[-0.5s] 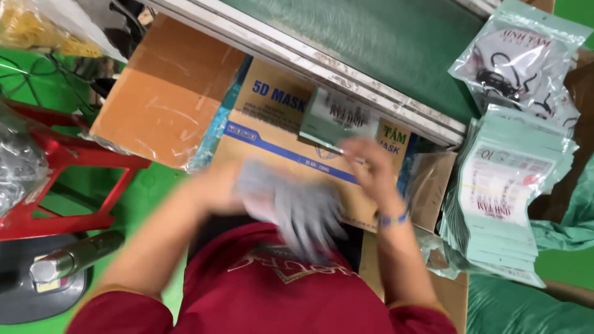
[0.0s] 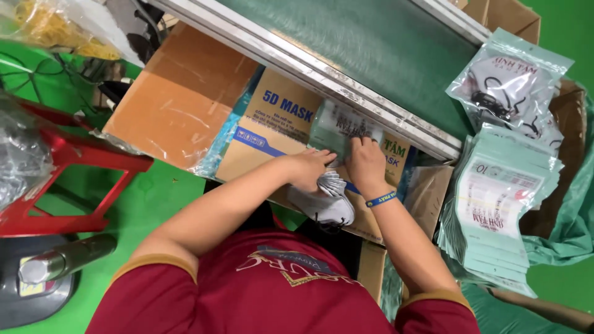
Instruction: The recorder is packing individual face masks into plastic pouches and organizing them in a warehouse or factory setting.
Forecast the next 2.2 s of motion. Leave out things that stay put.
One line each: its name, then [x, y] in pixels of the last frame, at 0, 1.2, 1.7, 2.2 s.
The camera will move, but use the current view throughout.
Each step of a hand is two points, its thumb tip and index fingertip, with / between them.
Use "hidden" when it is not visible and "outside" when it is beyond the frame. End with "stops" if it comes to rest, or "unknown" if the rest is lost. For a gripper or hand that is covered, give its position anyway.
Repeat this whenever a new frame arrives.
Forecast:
stack of grey face masks: [325, 198] [348, 176] [335, 230] [332, 231]
green and clear plastic pouch: [344, 130] [342, 173] [338, 224] [337, 225]
left hand: [325, 200]/[334, 175] [317, 184]/[328, 181] [322, 217]/[321, 206] [319, 217]/[321, 208]
right hand: [351, 157]/[354, 146] [305, 205]/[304, 175] [344, 212]/[339, 202] [344, 215]/[343, 206]

